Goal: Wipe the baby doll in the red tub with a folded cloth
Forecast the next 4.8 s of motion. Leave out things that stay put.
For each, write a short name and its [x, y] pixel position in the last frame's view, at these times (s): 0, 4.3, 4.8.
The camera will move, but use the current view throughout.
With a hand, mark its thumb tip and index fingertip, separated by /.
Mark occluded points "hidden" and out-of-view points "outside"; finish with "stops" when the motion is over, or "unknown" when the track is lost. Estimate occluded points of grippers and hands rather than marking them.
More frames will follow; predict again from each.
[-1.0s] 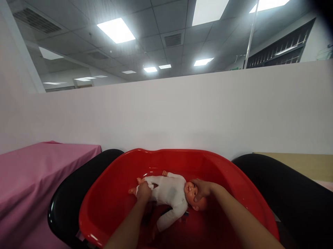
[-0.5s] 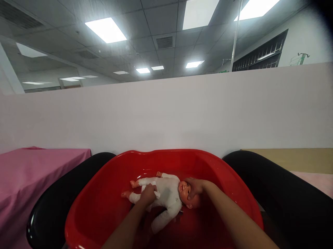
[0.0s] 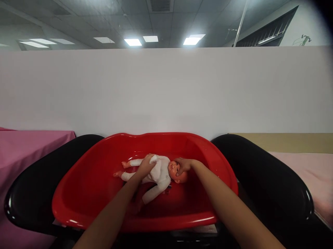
folded white cloth: [153, 160] [158, 171] [161, 166]
left hand: [155, 162]/[157, 157] [157, 171]/[156, 169] [159, 168]/[161, 161]

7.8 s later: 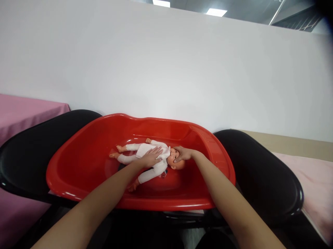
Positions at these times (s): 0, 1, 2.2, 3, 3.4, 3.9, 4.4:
folded white cloth: [163, 151] [164, 151] [166, 147] [138, 146] [146, 146] [158, 148] [133, 147]
left hand: [162, 159]/[163, 150] [163, 157]/[164, 149] [163, 150]/[164, 147] [139, 148]/[137, 144] unknown

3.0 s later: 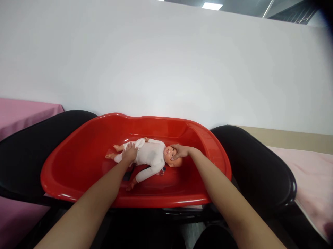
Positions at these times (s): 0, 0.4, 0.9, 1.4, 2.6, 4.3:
folded white cloth: [135, 145] [144, 145] [156, 146] [131, 146] [127, 146] [157, 159]

